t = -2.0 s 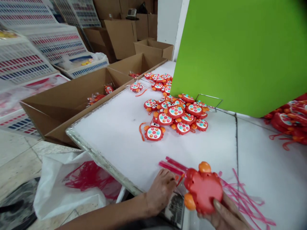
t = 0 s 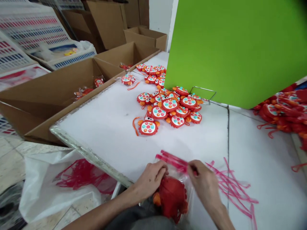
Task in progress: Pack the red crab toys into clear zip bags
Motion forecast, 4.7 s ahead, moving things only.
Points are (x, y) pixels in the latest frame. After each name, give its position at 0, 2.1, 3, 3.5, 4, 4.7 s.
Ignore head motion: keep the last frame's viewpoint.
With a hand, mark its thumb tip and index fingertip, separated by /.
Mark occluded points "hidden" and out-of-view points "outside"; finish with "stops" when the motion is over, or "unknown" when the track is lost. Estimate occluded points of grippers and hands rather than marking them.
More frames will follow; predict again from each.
red crab toy: (148, 127) (169, 141) (187, 166) (191, 173) (197, 181) (203, 189)
clear zip bag: hidden (171, 188) (171, 188) (171, 188) (171, 188) (177, 196)
left hand: (164, 169)/(169, 174) (170, 172)/(168, 174) (171, 179)/(171, 174) (171, 182)/(176, 172) (174, 185)/(177, 179) (180, 187)/(181, 186)
right hand: (192, 168)/(191, 170) (172, 139)/(172, 134) (195, 172)/(196, 160) (197, 175)/(197, 164) (204, 183)/(203, 172) (213, 197)/(205, 178)

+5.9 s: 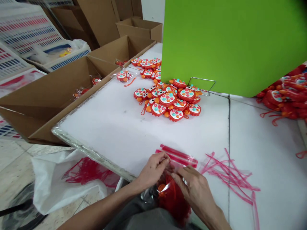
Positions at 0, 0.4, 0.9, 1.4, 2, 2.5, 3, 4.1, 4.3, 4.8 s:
red crab toy: (173, 197) (171, 197) (174, 194) (175, 194) (124, 123) (83, 65) hidden hidden hidden hidden
red crab toy: (194, 109) (194, 109) (194, 109) (194, 109) (194, 109) (194, 108) (205, 144) (182, 167) (180, 171) (173, 190)
clear zip bag: (168, 191) (166, 191) (172, 187) (175, 188) (124, 117) (82, 59) hidden hidden hidden hidden
clear zip bag: hidden hidden hidden hidden hidden (174, 176) (174, 176) (171, 184) (167, 187) (169, 186)
left hand: (171, 160)/(172, 165) (168, 168)/(171, 176) (166, 165)/(168, 169) (167, 166)/(168, 167) unknown
right hand: (176, 175)/(175, 179) (172, 164)/(168, 165) (235, 181)/(237, 183) (191, 176)/(191, 173) (209, 167)/(204, 168) (188, 115)/(196, 101) (208, 147)/(205, 145) (190, 173)/(189, 159) (190, 174)/(186, 160) (175, 172)/(175, 172)

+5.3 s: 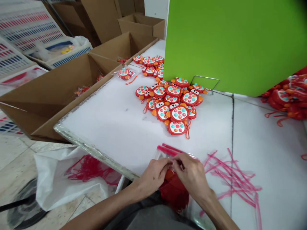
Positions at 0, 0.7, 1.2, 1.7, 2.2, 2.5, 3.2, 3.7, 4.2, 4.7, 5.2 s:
red crab toy: (175, 190) (177, 187) (178, 188) (71, 62) hidden hidden hidden hidden hidden hidden hidden
red crab toy: (179, 114) (179, 114) (179, 114) (179, 114) (181, 117) (190, 154) (192, 191) (183, 165) (180, 172) (171, 190) (169, 189)
clear zip bag: (173, 188) (173, 184) (175, 186) (73, 65) hidden hidden hidden hidden hidden hidden hidden
clear zip bag: hidden hidden hidden (172, 177) (172, 177) (172, 177) (169, 179) (171, 187) (166, 189) stops
left hand: (169, 165)/(174, 170) (168, 163)/(169, 165) (163, 166)/(164, 171) (128, 142)/(132, 139) (170, 170)/(173, 167) (172, 171)/(173, 165) (171, 169)/(175, 169) (166, 168)/(171, 168) (166, 157)/(168, 162) (168, 155)/(169, 161) (167, 162)/(173, 167)
right hand: (179, 161)/(177, 163) (198, 173)/(196, 170) (199, 175)/(194, 181) (215, 141)/(212, 131) (184, 124)/(178, 113) (195, 159)/(194, 145) (205, 187)/(197, 173) (192, 174)/(193, 157) (193, 174)/(189, 159) (180, 175)/(179, 178) (172, 159)/(168, 160)

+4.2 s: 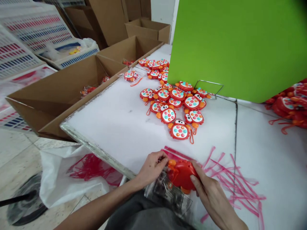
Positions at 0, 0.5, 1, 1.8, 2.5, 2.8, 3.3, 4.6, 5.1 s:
red crab toy: (182, 175) (173, 193) (171, 192) (176, 183) (175, 182) (171, 182) (62, 64) hidden hidden
red crab toy: (180, 132) (180, 132) (180, 132) (180, 132) (180, 132) (180, 132) (177, 131) (195, 190) (184, 166)
clear zip bag: (170, 192) (172, 189) (170, 189) (177, 181) (175, 181) (171, 181) (60, 63) hidden hidden
clear zip bag: hidden hidden hidden hidden hidden hidden (169, 178) (172, 186) (176, 191)
left hand: (169, 160)/(170, 165) (171, 158)/(172, 164) (170, 165)/(175, 170) (170, 161)/(172, 164) (160, 161)/(162, 165) (160, 165)/(156, 167) (157, 162)/(162, 154) (176, 173)/(181, 170) (179, 178)/(175, 177)
right hand: (195, 178)/(192, 163) (182, 179)/(181, 181) (175, 162)/(170, 163) (232, 181)/(229, 178) (199, 175)/(195, 178) (198, 176)/(193, 182) (182, 140)/(175, 126) (207, 195)/(202, 177) (191, 176)/(192, 158)

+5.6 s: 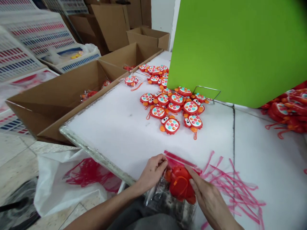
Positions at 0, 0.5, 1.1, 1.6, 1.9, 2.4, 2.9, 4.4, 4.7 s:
red crab toy: (182, 183) (175, 200) (175, 200) (177, 195) (177, 196) (176, 196) (95, 84) hidden hidden
red crab toy: (172, 125) (172, 125) (172, 125) (172, 125) (172, 125) (172, 125) (171, 126) (195, 195) (184, 169)
clear zip bag: (172, 195) (172, 196) (174, 197) (174, 190) (173, 192) (175, 193) (94, 84) hidden hidden
clear zip bag: hidden hidden hidden hidden hidden hidden (171, 186) (173, 188) (178, 195)
left hand: (169, 162)/(170, 168) (172, 164)/(174, 169) (169, 170)/(174, 175) (168, 168)/(170, 171) (168, 168)/(168, 170) (163, 173)/(160, 174) (164, 176)/(170, 164) (176, 179)/(178, 178) (179, 183)/(178, 184)
right hand: (192, 182)/(185, 167) (178, 176)/(177, 176) (191, 166)/(189, 168) (222, 184)/(218, 180) (190, 177)/(190, 177) (204, 182)/(198, 188) (171, 136)/(169, 120) (207, 197)/(200, 181) (190, 178)/(191, 165)

